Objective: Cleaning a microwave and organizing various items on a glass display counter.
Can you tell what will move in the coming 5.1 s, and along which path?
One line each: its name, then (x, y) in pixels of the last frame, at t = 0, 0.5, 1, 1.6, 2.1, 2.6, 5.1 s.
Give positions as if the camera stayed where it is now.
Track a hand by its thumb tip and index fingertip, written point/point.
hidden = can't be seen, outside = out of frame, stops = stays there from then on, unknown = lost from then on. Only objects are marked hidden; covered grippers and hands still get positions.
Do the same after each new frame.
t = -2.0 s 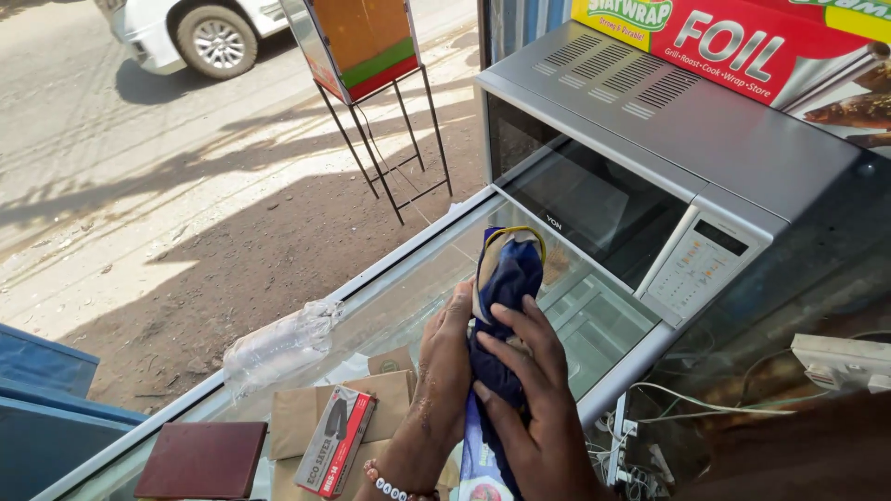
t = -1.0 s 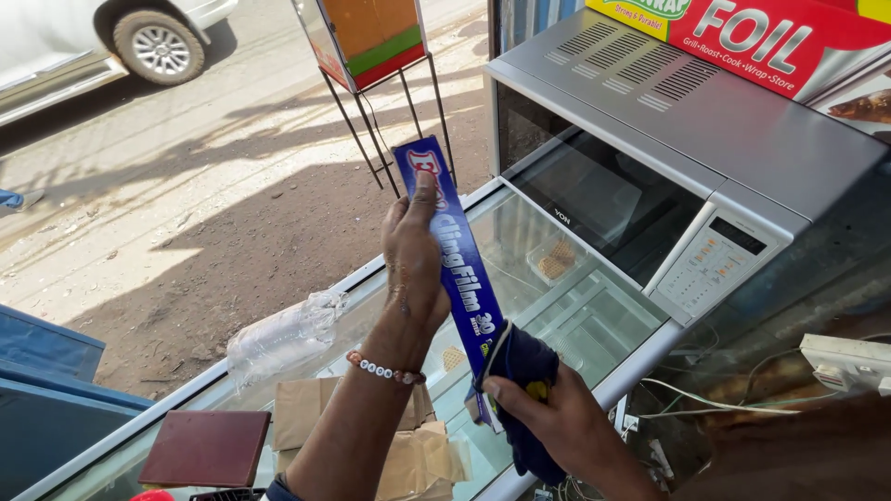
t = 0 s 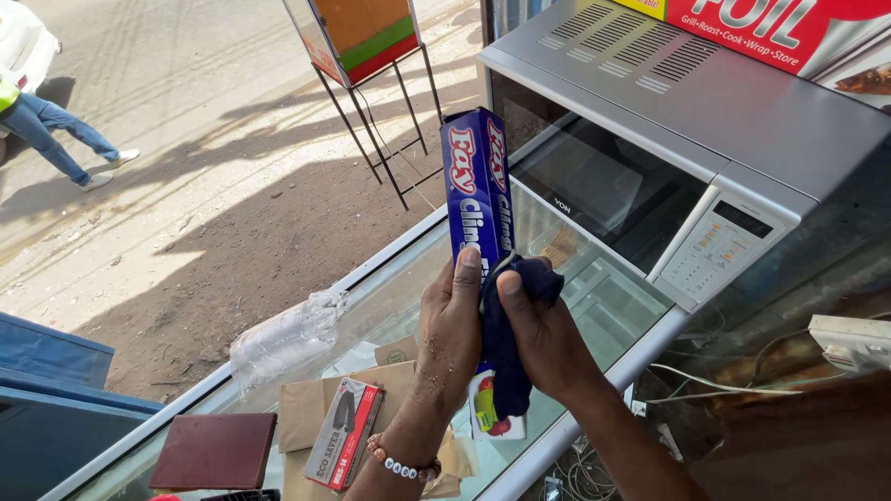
navy blue cleaning cloth: (512, 309) (600, 243) (548, 308) (553, 339) (597, 272) (570, 346) hidden
blue cling film box: (484, 271) (566, 357) (528, 330) (524, 335) (567, 375) (511, 275) hidden
maroon notebook: (214, 451) (214, 451) (214, 451) (214, 451) (214, 451) hidden (243, 448)
left hand: (479, 251)/(499, 252) (570, 306)/(562, 316) (518, 273)/(520, 276) (498, 290)/(515, 291) (545, 322)/(564, 327) (471, 233)/(478, 230) (230, 447)/(246, 403)
right hand: (499, 266)/(491, 292) (585, 198)/(579, 218) (530, 312)/(523, 314) (541, 333)/(542, 312) (607, 251)/(574, 259) (565, 339)/(548, 354) unknown

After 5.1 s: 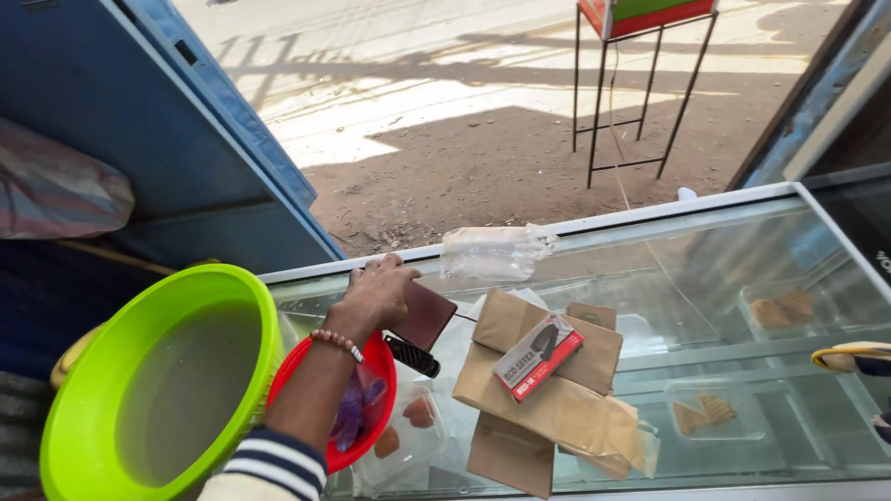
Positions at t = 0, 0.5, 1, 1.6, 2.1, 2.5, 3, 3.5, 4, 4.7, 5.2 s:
navy blue cleaning cloth: hidden hidden hidden (705, 280) (740, 326) (788, 265) (810, 310) (774, 345) (854, 345) outside (823, 399)
maroon notebook: (415, 313) (401, 314) (439, 228) (721, 341) (791, 324) (878, 423) (848, 393) (811, 358) (851, 451) (834, 329) (817, 331)
left hand: (397, 307)/(419, 281) (382, 324)/(393, 284) (429, 229)/(420, 221) (650, 263)/(708, 251) (686, 287)/(774, 307) (817, 391)/(811, 320) (769, 352)/(772, 298) (746, 328)/(752, 290) (807, 422)/(833, 397) (754, 346)/(718, 327) (728, 317)/(714, 275)

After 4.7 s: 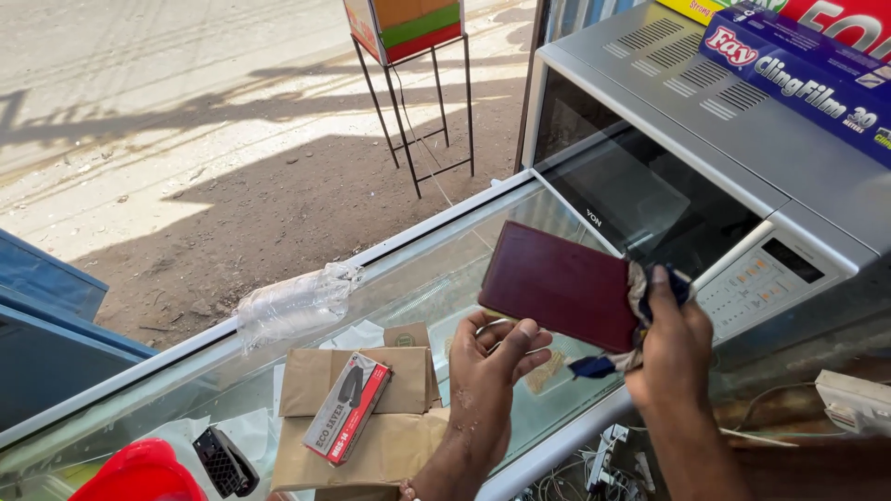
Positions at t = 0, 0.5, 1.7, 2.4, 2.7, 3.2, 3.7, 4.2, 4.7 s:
navy blue cleaning cloth: (643, 309) (583, 338) (611, 275) (513, 351) (534, 307) (592, 293) (532, 313) (531, 325) (573, 280)
maroon notebook: (560, 287) (526, 300) (576, 372) (543, 316) (533, 387) (558, 387) (524, 351) (495, 310) (541, 344)
left hand: (523, 317)/(502, 307) (502, 298)/(489, 263) (555, 341)/(578, 333) (496, 303)/(545, 312) (520, 314)/(561, 318) (533, 340)/(585, 347) (513, 298)/(554, 294) (472, 274)/(534, 269) (496, 302)/(541, 307)
right hand: (656, 272)/(634, 273) (573, 327)/(575, 286) (631, 266)/(610, 264) (507, 374)/(510, 304) (520, 304)/(536, 268) (583, 289)/(595, 304) (533, 338)/(536, 285) (546, 372)/(530, 326) (576, 289)/(564, 269)

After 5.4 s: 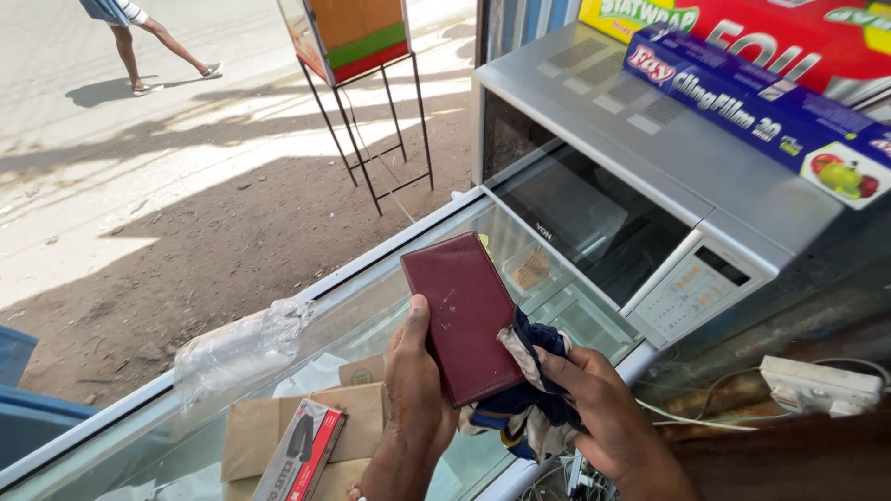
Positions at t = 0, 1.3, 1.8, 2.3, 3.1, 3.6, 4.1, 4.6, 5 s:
navy blue cleaning cloth: (536, 397) (835, 316) (717, 333) (585, 351) outside (293, 423) (333, 375) (301, 359) (392, 379)
maroon notebook: (464, 317) (658, 181) stops
red and grey stapler box: (299, 452) (299, 452) (299, 452) (299, 452) (307, 449) (323, 445) (373, 431) (375, 412) (425, 332)
left hand: (414, 299)/(449, 292) (399, 331)/(444, 335) (155, 362)/(216, 345) (314, 441)/(305, 384) (132, 481)/(136, 482) (272, 442)/(279, 396) (333, 394)/(323, 351) (306, 361)/(302, 341) (384, 393)/(376, 360)
right hand: (534, 349)/(508, 345) (877, 287)/(888, 266) unknown

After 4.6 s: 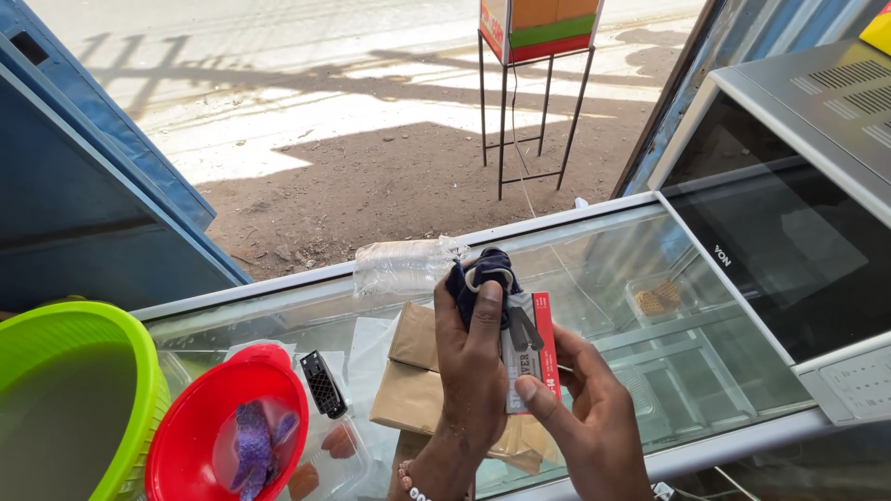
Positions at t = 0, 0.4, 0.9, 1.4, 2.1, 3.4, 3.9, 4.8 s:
navy blue cleaning cloth: (482, 283) (558, 329) (601, 304) (582, 297) (605, 326) (646, 331) (647, 365) (633, 302)
red and grey stapler box: (529, 352) (597, 300) (625, 296) (591, 377) (616, 295) (643, 301) (629, 304) (630, 351)
left hand: (489, 285)/(484, 269) (556, 337)/(540, 309) (628, 389)/(633, 321) (601, 320)/(608, 276) (635, 351)/(593, 301) (656, 358)/(645, 292) (655, 416)/(668, 360) (647, 306)/(643, 275)
right hand: (526, 379)/(541, 321) (595, 326)/(617, 300) (633, 317)/(591, 288) (608, 339)/(571, 338) (636, 312)/(613, 293) (654, 326)/(644, 304) (643, 325)/(620, 296) (637, 342)/(602, 315)

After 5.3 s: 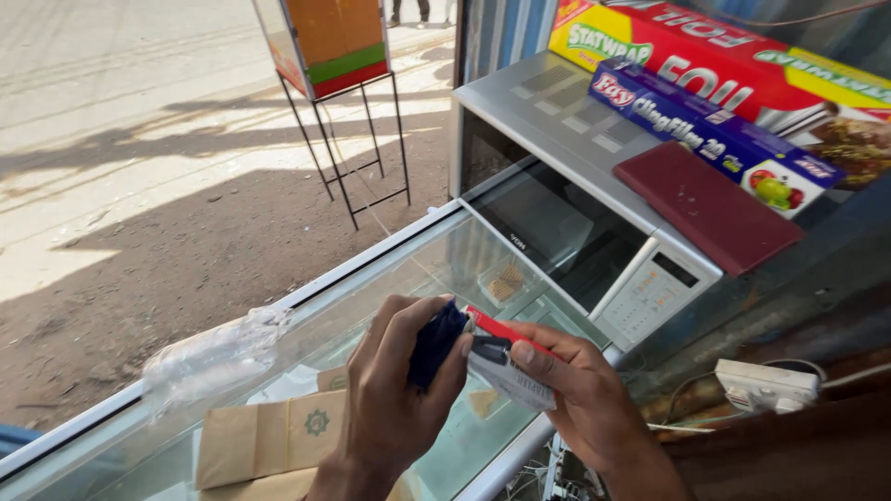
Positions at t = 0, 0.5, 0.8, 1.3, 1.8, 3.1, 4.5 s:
navy blue cleaning cloth: (439, 344) (385, 355) (320, 371) outside outside (156, 460) outside
red and grey stapler box: (508, 359) (738, 187) (718, 191) stops
brown paper bag bundle with green logo: (276, 438) (276, 438) (276, 438) (276, 438) (272, 436) (509, 66) (506, 68)
plain tan paper bag bundle: (278, 490) (278, 490) (278, 490) (278, 490) (278, 490) (278, 490) (373, 294)
left hand: (461, 334)/(443, 300) (405, 338)/(400, 317) (301, 321)/(304, 290) (149, 479)/(164, 461) (204, 472)/(219, 445) (152, 439)/(186, 412) (175, 488)/(186, 467)
right hand: (521, 339)/(485, 319) (763, 176)/(775, 175) (722, 207)/(718, 194) (365, 448)/(374, 380) (335, 417)/(355, 396) (500, 103)/(530, 56) (442, 333)/(443, 261)

